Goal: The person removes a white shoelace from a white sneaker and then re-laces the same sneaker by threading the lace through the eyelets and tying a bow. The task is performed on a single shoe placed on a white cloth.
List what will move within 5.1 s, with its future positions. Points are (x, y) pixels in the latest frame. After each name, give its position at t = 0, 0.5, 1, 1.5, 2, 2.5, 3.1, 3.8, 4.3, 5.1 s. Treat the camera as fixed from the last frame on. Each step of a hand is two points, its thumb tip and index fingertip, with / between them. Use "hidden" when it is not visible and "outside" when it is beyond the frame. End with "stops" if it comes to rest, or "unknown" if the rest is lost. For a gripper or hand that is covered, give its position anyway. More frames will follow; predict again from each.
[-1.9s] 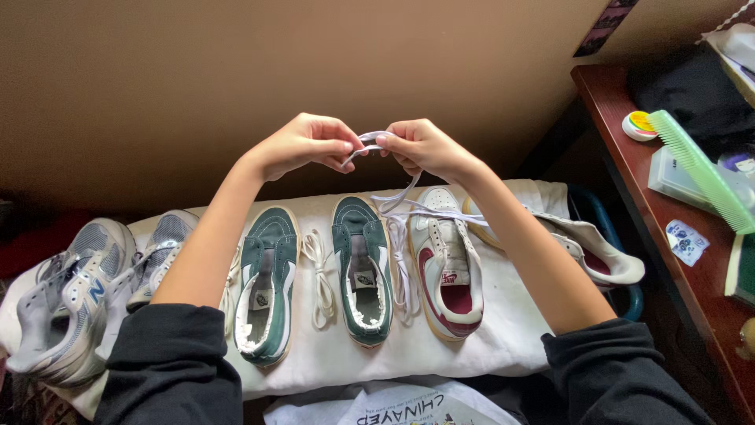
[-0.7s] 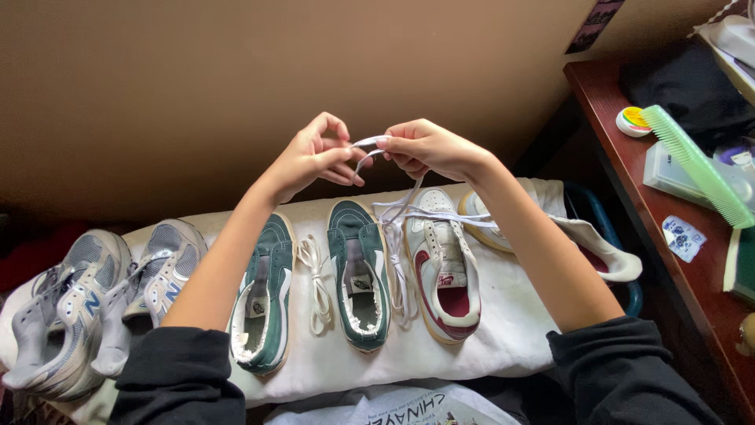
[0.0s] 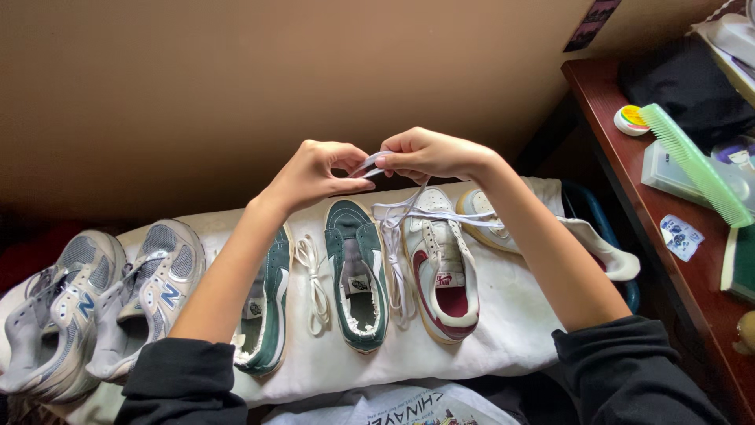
white sneaker with maroon trim: (569, 242) (569, 242) (543, 229) (518, 172) (541, 172) (560, 213) (531, 254) (511, 282) (538, 223) (538, 223)
white shoelace: (413, 196) (404, 165) (326, 153) (332, 185) (273, 134) (296, 148) (359, 144) (475, 225) (471, 175) (484, 211)
left hand: (369, 187)/(371, 167) (333, 156)/(329, 156) (171, 92)/(175, 111) (198, 117)/(200, 128) (24, 102)/(42, 114) (48, 100)/(52, 109) (217, 67)/(213, 77) (451, 214)/(433, 217) (483, 212)/(467, 209) (466, 210)/(470, 207)
right hand: (376, 160)/(392, 178) (409, 150)/(406, 153) (523, 244)/(541, 231) (511, 194)/(522, 186) (534, 190)/(536, 175) (548, 231)/(560, 215) (530, 241)/(547, 241) (497, 268)/(503, 262) (519, 222)/(528, 216) (501, 197)/(499, 201)

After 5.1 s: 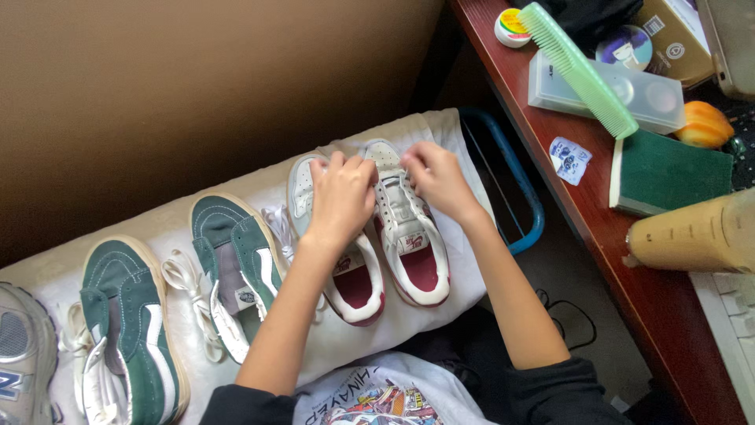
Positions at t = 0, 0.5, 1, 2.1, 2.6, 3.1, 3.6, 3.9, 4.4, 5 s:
white shoelace: (389, 181) (405, 181) (391, 180) (402, 182) (412, 190) (459, 169) (451, 200) (440, 174) (434, 184) (446, 159)
left hand: (367, 185)/(370, 181) (368, 186)/(366, 187) (369, 184)/(361, 187) (373, 184)/(366, 190) (396, 191)/(395, 179) (439, 188)/(435, 198) (433, 200)/(420, 210) (386, 167)/(390, 170) (400, 168)/(398, 169) (398, 95)/(407, 108)
right hand: (406, 161)/(406, 164) (427, 187)/(420, 169) (404, 185)/(413, 182) (419, 172)/(420, 183) (429, 195)/(436, 190) (498, 193)/(494, 183) (468, 191)/(473, 210) (496, 176)/(503, 198) (468, 190)/(477, 210) (524, 231)/(525, 248)

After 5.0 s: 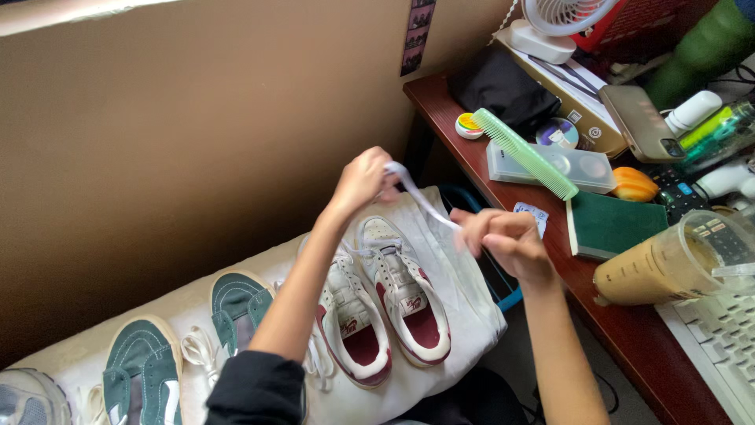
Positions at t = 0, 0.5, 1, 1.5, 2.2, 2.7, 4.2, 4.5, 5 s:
white sneaker with maroon trim: (405, 292) (405, 292) (405, 292) (405, 292) (397, 258) (396, 258) (398, 261) (395, 265) (393, 265)
white shoelace: (422, 201) (422, 237) (395, 223) (378, 231) (374, 234) (371, 237) (343, 245) (370, 235) (341, 246)
left hand: (380, 158)/(388, 168) (392, 197)/(386, 215) (385, 240)/(363, 245) (367, 240)/(361, 245) (361, 242)/(360, 241) (361, 245)/(360, 241) (305, 251)/(304, 255) (361, 242)/(349, 236) (308, 255)/(305, 258)
right hand: (486, 243)/(491, 259) (432, 223)/(424, 217) (406, 213)/(409, 205) (388, 230)/(387, 229) (382, 236)/(383, 232) (380, 240)/(383, 238) (380, 241)/(385, 240) stops

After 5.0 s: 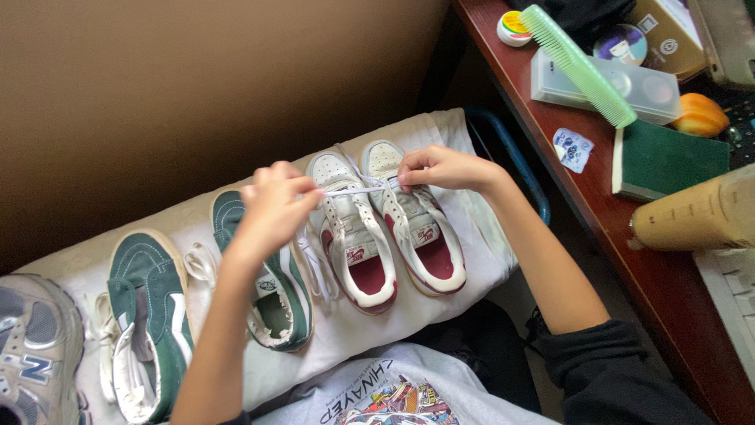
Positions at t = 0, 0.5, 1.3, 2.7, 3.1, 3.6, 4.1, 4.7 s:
white shoelace: (354, 190) (381, 182) (352, 190) (383, 183) (364, 193) (395, 178) stops
left hand: (317, 198)/(314, 201) (374, 189)/(365, 183) (316, 188)/(313, 171) (369, 192)/(364, 197) (338, 208)/(333, 215) (385, 183)/(371, 183) (382, 188)/(378, 193) (373, 179)/(378, 171)
right hand: (403, 182)/(406, 191) (401, 183)/(403, 190) (403, 179)/(408, 187) (412, 171)/(420, 184) (416, 183)/(404, 166) (404, 174)/(404, 142) (409, 185)/(406, 146) (410, 186)/(408, 173)

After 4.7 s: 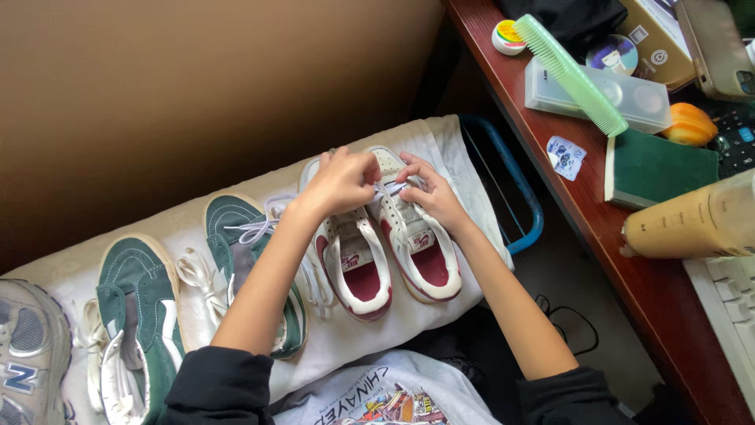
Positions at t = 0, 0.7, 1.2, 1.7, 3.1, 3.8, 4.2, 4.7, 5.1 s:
white sneaker with maroon trim: (413, 224) (419, 249) (419, 249) (419, 249) (419, 249) (419, 249) (419, 249) (412, 236) (414, 228)
white shoelace: (387, 189) (357, 174) (315, 161) (312, 170) (328, 176) (354, 151) (392, 181) (399, 175) (403, 172)
left hand: (366, 189)/(371, 180) (329, 164)/(316, 174) (271, 153)/(261, 182) (277, 164)/(271, 188) (305, 178)/(298, 195) (342, 135)/(335, 163) (390, 171)/(390, 165) (388, 180)/(394, 171) (399, 189)/(401, 182)
right hand: (403, 195)/(401, 182) (378, 182)/(372, 188) (362, 162)/(353, 171) (344, 156)/(343, 166) (349, 173)/(350, 178) (361, 184)/(360, 174) (423, 197)/(431, 183) (400, 212)/(418, 198) (421, 191)/(422, 191)

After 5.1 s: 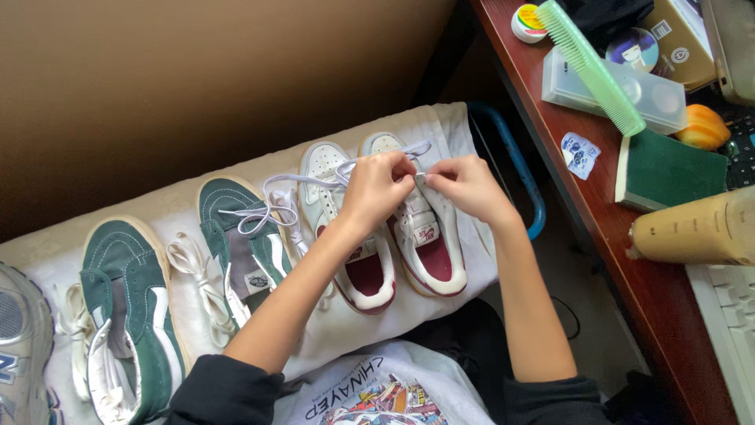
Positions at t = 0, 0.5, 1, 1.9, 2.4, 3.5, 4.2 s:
white shoelace: (413, 159) (344, 171) (348, 168) (352, 170) (422, 163) (399, 176) (400, 175)
left hand: (407, 177)/(410, 170) (399, 173)/(402, 152) (403, 173)/(404, 152) (411, 175)/(413, 156) (418, 184)/(419, 151) (373, 187)/(356, 184) (370, 185)/(359, 186)
right hand: (429, 180)/(430, 180) (430, 181)/(425, 181) (430, 180)/(425, 179) (428, 179)/(423, 177) (435, 163)/(432, 161) (480, 158)/(473, 158) (465, 166)/(463, 171)

